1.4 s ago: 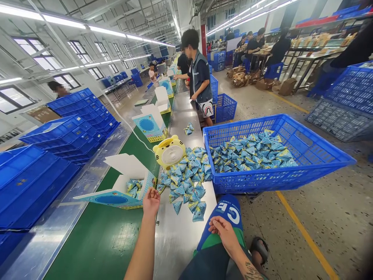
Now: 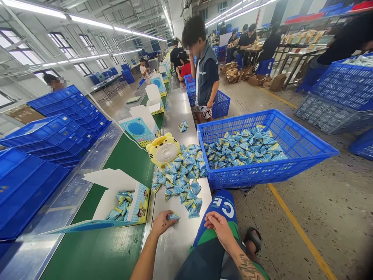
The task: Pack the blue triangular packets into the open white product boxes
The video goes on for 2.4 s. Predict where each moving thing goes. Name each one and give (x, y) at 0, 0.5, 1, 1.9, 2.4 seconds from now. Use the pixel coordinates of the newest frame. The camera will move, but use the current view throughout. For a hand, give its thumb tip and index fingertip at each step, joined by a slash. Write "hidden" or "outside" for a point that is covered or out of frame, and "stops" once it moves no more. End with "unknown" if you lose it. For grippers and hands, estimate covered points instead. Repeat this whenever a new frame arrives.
blue triangular packet: (168, 194) (169, 195) (162, 208) (168, 213) (168, 214)
left hand: (174, 218)/(173, 213) (168, 197)/(168, 194) (159, 210)/(158, 208) (170, 219)/(172, 216) (170, 219)/(172, 214)

